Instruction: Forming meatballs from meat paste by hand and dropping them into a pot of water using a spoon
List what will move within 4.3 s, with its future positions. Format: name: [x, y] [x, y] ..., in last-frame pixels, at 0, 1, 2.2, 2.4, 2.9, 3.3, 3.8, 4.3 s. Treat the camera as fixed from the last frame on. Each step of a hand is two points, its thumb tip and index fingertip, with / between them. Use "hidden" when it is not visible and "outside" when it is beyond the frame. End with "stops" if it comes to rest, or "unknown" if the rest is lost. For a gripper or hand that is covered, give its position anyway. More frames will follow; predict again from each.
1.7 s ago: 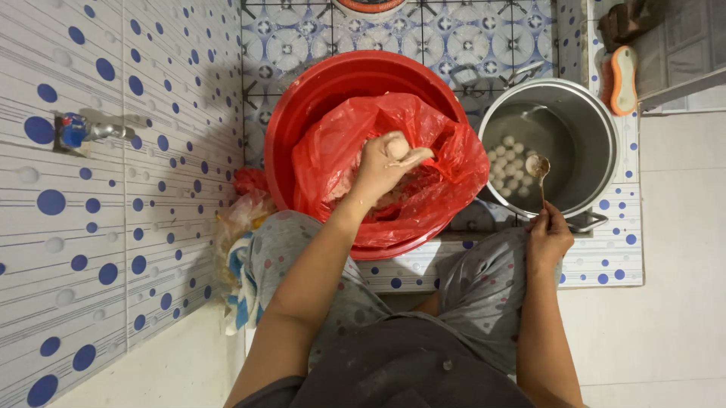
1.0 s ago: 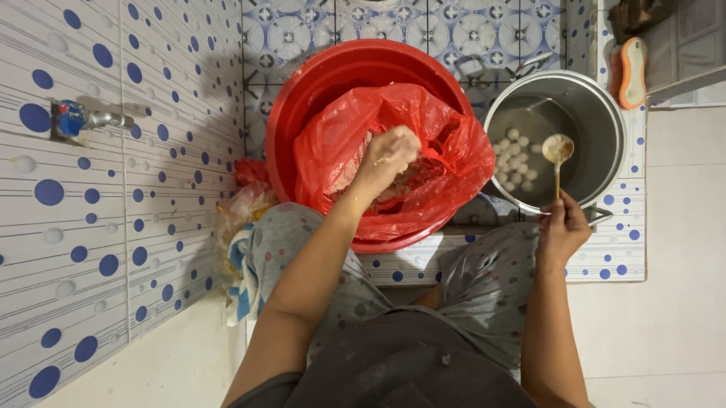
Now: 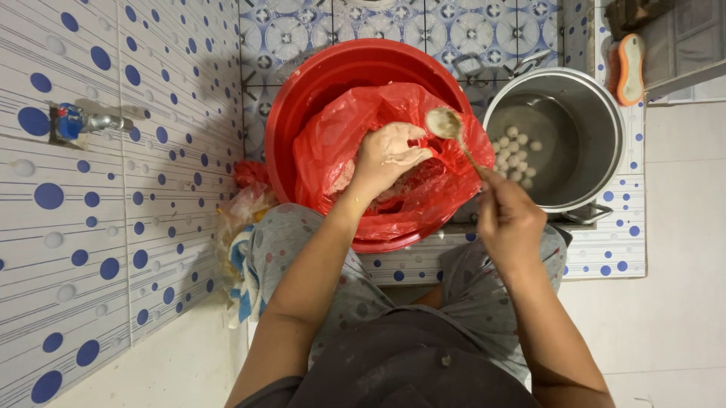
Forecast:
gold metal spoon: [457, 138] [498, 158] [528, 144] [538, 153] [552, 165] stops
ball of pink meat paste: [396, 142] [482, 136] hidden hidden hidden hidden hidden hidden
ball of pink meat paste: hidden hidden [391, 172] [390, 156] [377, 162] [380, 163] [390, 157] [391, 142]
left hand: [433, 157]/[422, 135] [398, 172]/[398, 164] [423, 167]/[393, 153] [403, 148]/[396, 154] [400, 149]/[385, 143] [392, 140]/[390, 133] [409, 141]/[406, 133] [416, 151]/[405, 150]
right hand: [486, 183]/[478, 169] [518, 191]/[513, 190] [539, 163]/[538, 161] [557, 167]/[559, 160] [558, 197]/[556, 188] stops

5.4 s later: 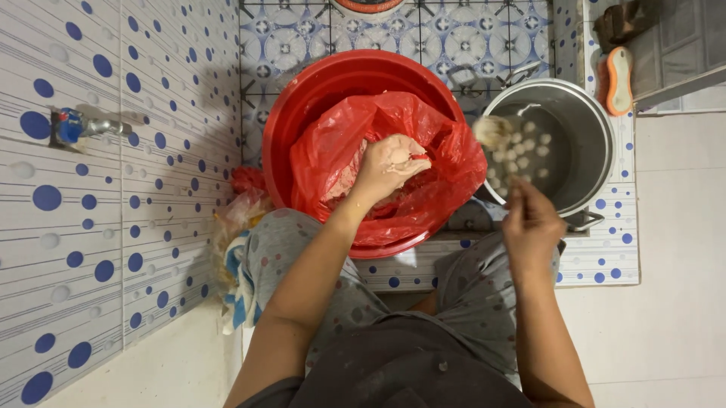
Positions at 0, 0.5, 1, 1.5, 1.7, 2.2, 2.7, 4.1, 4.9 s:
gold metal spoon: [499, 147] [422, 162] [505, 166] [535, 152] [581, 156] [546, 177] [530, 172] [528, 168] [516, 157]
ball of pink meat paste: [396, 152] [401, 153] [492, 147] [529, 139] hidden hidden hidden hidden hidden
ball of pink meat paste: hidden hidden hidden hidden [386, 182] [378, 159] [383, 158] [388, 160] [395, 157]
left hand: [428, 170]/[420, 153] [421, 163]/[415, 159] [396, 182]/[384, 178] [380, 196]/[370, 189] [403, 196]/[389, 191] [386, 142]/[392, 126] [410, 159]/[395, 150] [404, 148]/[407, 153] [428, 171]/[421, 151]
right hand: [515, 187]/[517, 177] [446, 201]/[438, 191] [525, 194]/[522, 190] [538, 176]/[536, 172] [572, 191]/[561, 186] [540, 213]/[532, 208] [525, 208]/[517, 204] [525, 204]/[516, 200] [523, 204]/[517, 196]

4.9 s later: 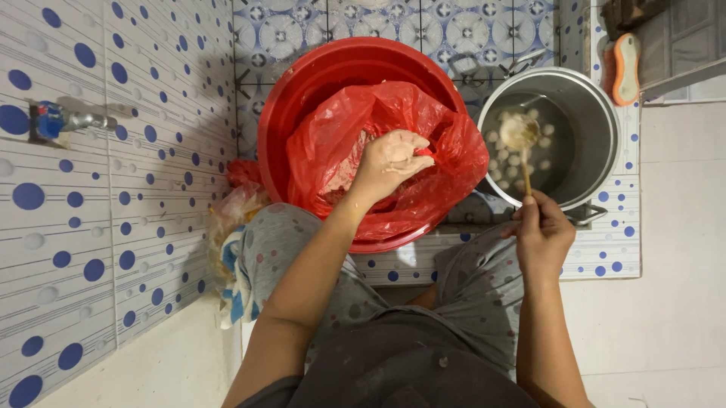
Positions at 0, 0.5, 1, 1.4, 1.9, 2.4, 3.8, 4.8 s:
gold metal spoon: [523, 150] [427, 156] [488, 169] [527, 164] [540, 178] [533, 162] [537, 167] [557, 148]
ball of pink meat paste: [397, 150] [399, 152] [473, 147] [519, 160] hidden hidden hidden hidden
ball of pink meat paste: hidden hidden hidden hidden [378, 175] [358, 138] [392, 146] [388, 148]
left hand: [431, 165]/[424, 144] [426, 159]/[421, 158] [395, 175]/[389, 169] [382, 197]/[381, 169] [390, 178]/[381, 163] [379, 117]/[360, 111] [404, 186]/[409, 120] [402, 134]/[402, 144]
right hand: [529, 198]/[523, 190] [455, 202]/[447, 186] [506, 203]/[501, 197] [536, 175]/[533, 167] [543, 215]/[542, 203] [536, 195]/[534, 186] [540, 200]/[539, 191] [561, 188]/[561, 175]

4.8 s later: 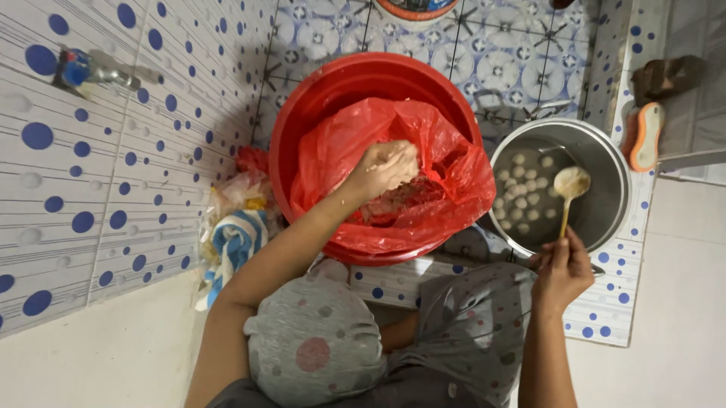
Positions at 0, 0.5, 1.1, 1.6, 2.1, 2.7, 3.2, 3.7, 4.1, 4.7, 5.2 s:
gold metal spoon: [568, 197] [440, 156] [430, 190] [527, 201] [542, 200] [544, 208] [543, 206] [543, 207] [544, 206] [544, 204] [474, 161]
ball of pink meat paste: [397, 162] [398, 159] [414, 174] [515, 192] hidden hidden hidden hidden hidden hidden hidden
ball of pink meat paste: hidden hidden hidden hidden [374, 198] [379, 176] [387, 172] [383, 161] [386, 164] [392, 167] [392, 167]
left hand: [414, 151]/[411, 161] [423, 181]/[414, 171] [413, 181]/[417, 175] [367, 211]/[377, 190] [380, 192]/[381, 193] [396, 159]/[390, 157] [391, 152]/[400, 164] [417, 175]/[408, 173] [413, 181]/[405, 173] [412, 183]/[412, 169] [421, 183]/[419, 161]
right hand: [565, 239]/[567, 226] [472, 209]/[461, 193] [458, 217]/[451, 207] [537, 218]/[535, 214] [551, 223]/[550, 216] [543, 242]/[544, 232] [542, 241]/[543, 231] [543, 241]/[543, 231] [543, 241]/[543, 231] [545, 242]/[546, 232] [495, 212]/[490, 197]

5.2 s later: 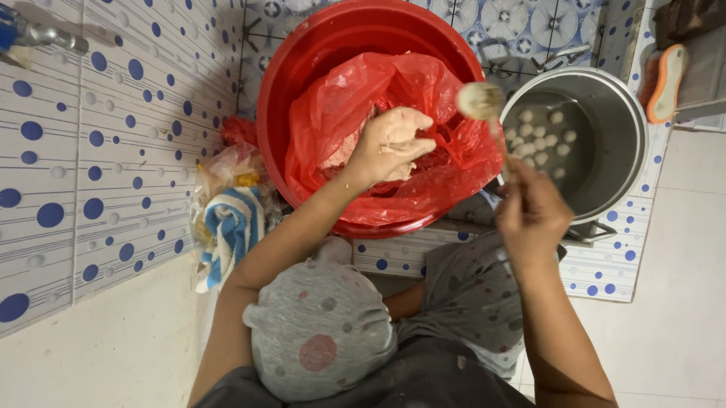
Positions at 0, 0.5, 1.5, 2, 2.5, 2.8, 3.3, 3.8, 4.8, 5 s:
gold metal spoon: [491, 120] [424, 148] [546, 144] [549, 168] [548, 155] [550, 156] [554, 158] [554, 157] [559, 153] [562, 148]
ball of pink meat paste: [398, 131] [397, 135] [538, 130] hidden hidden hidden hidden hidden hidden hidden
ball of pink meat paste: hidden hidden hidden [380, 149] [381, 123] [390, 133] [392, 129] stops
left hand: [431, 147]/[428, 123] [418, 140]/[409, 144] [364, 166]/[363, 158] [396, 149]/[396, 150] [409, 131]/[396, 139] [417, 134]/[412, 133] [421, 138]/[413, 138] [425, 136]/[402, 141] [428, 131]/[426, 112] [424, 135]/[407, 137]
right hand: [514, 176]/[509, 159] [452, 198]/[442, 181] [552, 169]/[550, 162] [554, 205]/[555, 195] [555, 201]/[555, 189] [555, 203]/[555, 190] [559, 204]/[560, 191] [558, 204]/[558, 191] [565, 201]/[565, 188] [570, 198]/[567, 184]

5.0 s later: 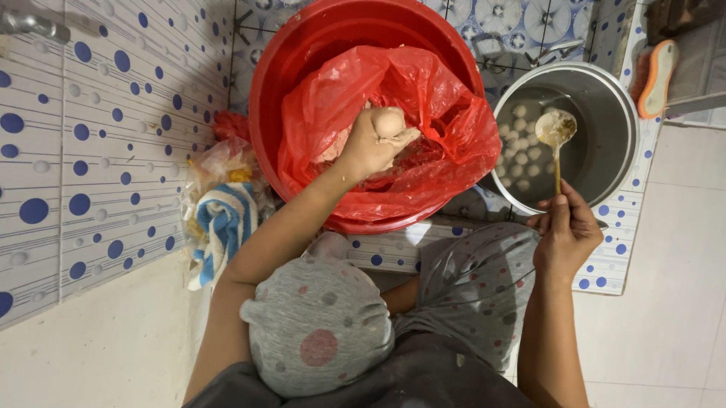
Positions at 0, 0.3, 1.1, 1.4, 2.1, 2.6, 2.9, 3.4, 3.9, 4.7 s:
gold metal spoon: [556, 145] [535, 128] [422, 154] [500, 143] [523, 162] [542, 163] [541, 167] [541, 163] stops
ball of pink meat paste: [388, 122] [395, 123] [404, 139] [487, 120] hidden hidden hidden hidden hidden hidden
ball of pink meat paste: hidden hidden hidden hidden hidden [374, 135] [380, 130] [375, 126] [391, 135] [385, 130]
left hand: [418, 132]/[401, 134] [430, 129]/[420, 132] [403, 145]/[401, 144] [403, 143]/[394, 142] [365, 173]/[369, 154] [397, 140]/[378, 145] [397, 118]/[398, 113] [400, 126]/[392, 113] [411, 127]/[409, 126] [409, 145]/[403, 135]
right hand: [563, 195]/[560, 181] [552, 184]/[551, 167] [450, 185]/[441, 178] [521, 181]/[519, 170] [531, 172]/[527, 168] [548, 197]/[547, 188] stops

